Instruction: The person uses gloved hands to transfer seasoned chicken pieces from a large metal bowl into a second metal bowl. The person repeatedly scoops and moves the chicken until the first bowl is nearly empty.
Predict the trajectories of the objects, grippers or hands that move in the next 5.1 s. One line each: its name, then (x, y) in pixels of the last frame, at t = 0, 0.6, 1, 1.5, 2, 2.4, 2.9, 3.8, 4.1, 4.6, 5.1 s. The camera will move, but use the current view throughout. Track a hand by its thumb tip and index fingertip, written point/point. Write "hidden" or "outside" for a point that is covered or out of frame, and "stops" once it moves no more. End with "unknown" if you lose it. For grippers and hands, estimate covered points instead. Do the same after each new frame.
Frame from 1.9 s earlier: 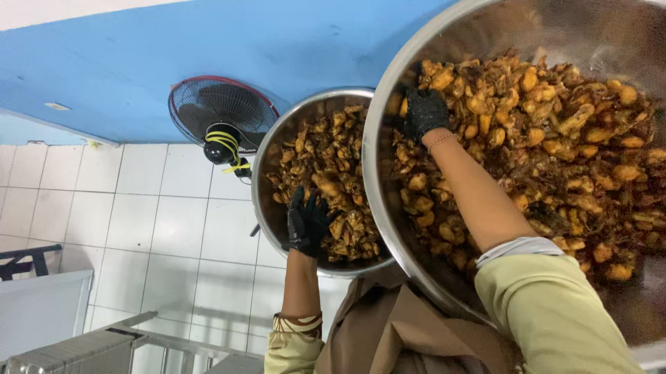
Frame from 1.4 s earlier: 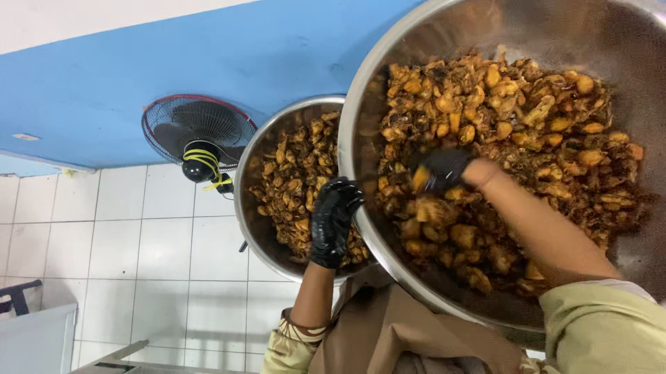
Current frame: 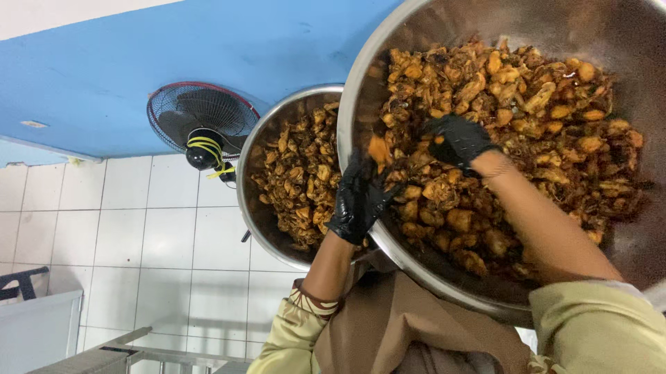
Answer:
orange-brown chicken piece: (379, 152) (352, 180) (336, 198) hidden hidden hidden hidden hidden hidden hidden hidden
brown chicken piece: hidden (393, 156) (309, 202) hidden hidden hidden hidden hidden hidden hidden hidden
golden chicken piece: hidden hidden hidden (470, 143) (473, 178) (408, 192) (393, 192) (383, 193) (298, 194) hidden hidden
left hand: (358, 160)/(366, 147) (359, 171)/(383, 167) (295, 187)/(320, 175) (316, 174)/(327, 163) (398, 179)/(419, 176) (397, 168)/(411, 165) (393, 172)/(404, 173) (369, 167)/(399, 172) (280, 181)/(294, 169) (354, 189)/(371, 176) (381, 175)/(397, 170)
right hand: (432, 146)/(426, 126) (400, 175)/(385, 149) (429, 170)/(426, 137) (489, 170)/(490, 148) (478, 182)/(469, 156) (512, 181)/(498, 160) (500, 212)/(489, 190) (503, 144)/(497, 123) (472, 144)/(470, 121) (472, 156)/(481, 141) (440, 161)/(444, 148)

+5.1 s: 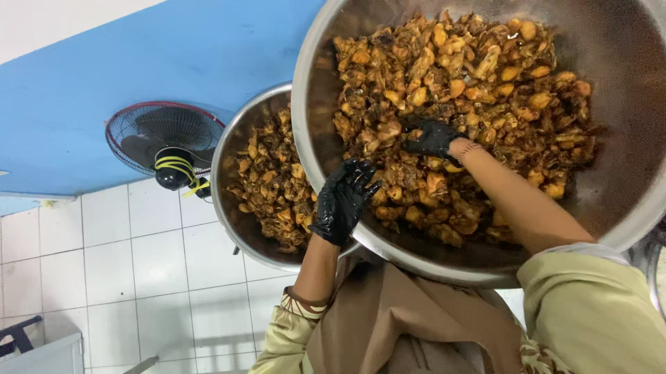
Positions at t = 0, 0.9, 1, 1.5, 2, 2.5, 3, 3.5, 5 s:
orange chicken piece: hidden (366, 192) (368, 190) (382, 199) (376, 199) hidden hidden hidden hidden
plump chicken piece: hidden hidden hidden (434, 150) (355, 194) (276, 174) hidden hidden hidden
golden chicken drumstick: hidden hidden hidden hidden hidden hidden (460, 175) (357, 173) (354, 178)
left hand: (341, 169)/(356, 161) (350, 167)/(366, 159) (350, 166)/(366, 159) (361, 177)/(379, 156) (340, 167)/(363, 172) (246, 186)/(251, 174) (332, 171)/(344, 165) (349, 164)/(359, 159) (346, 165)/(364, 155)
right hand: (403, 144)/(406, 130) (429, 166)/(435, 156) (437, 173)/(437, 165) (444, 127)/(427, 131) (419, 155)/(401, 136) (451, 177)/(454, 162) (470, 181)/(464, 167) (428, 187)/(438, 169) (469, 123)/(478, 113)

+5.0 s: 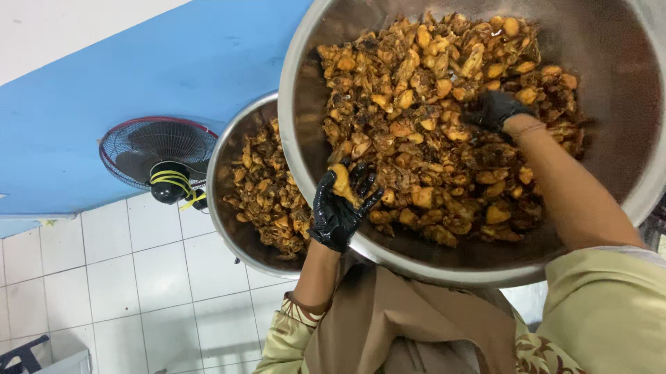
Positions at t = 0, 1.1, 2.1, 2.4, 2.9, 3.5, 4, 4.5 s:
golden chicken drumstick: (342, 183) (252, 206) hidden hidden hidden hidden hidden hidden
seasoned chicken piece: hidden hidden hidden (462, 100) (407, 139) (341, 174) (325, 171) hidden
left hand: (333, 171)/(351, 159) (229, 199)/(248, 182) (337, 181)/(339, 176) (339, 182)/(341, 176) (350, 156)/(367, 146) (341, 162)/(345, 159) (309, 157)/(338, 140) (228, 200)/(255, 182)
right hand: (458, 119)/(466, 108) (458, 166)/(453, 152) (430, 93)/(435, 93) (467, 111)/(470, 101) (437, 115)/(423, 98) (460, 89)/(466, 77) (363, 170)/(345, 137) (359, 149)/(350, 126)

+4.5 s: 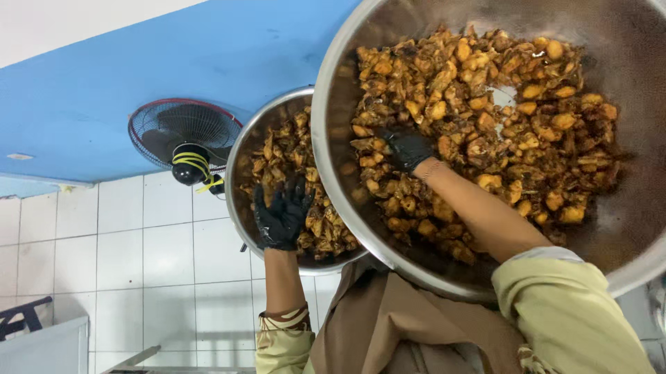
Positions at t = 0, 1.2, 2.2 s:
brown chicken piece: hidden (321, 204) (374, 202)
left hand: (257, 187)/(283, 173) (296, 196)/(312, 167) (365, 182)/(378, 173)
right hand: (386, 155)/(381, 131) (358, 156)/(350, 144) (405, 203)/(382, 171)

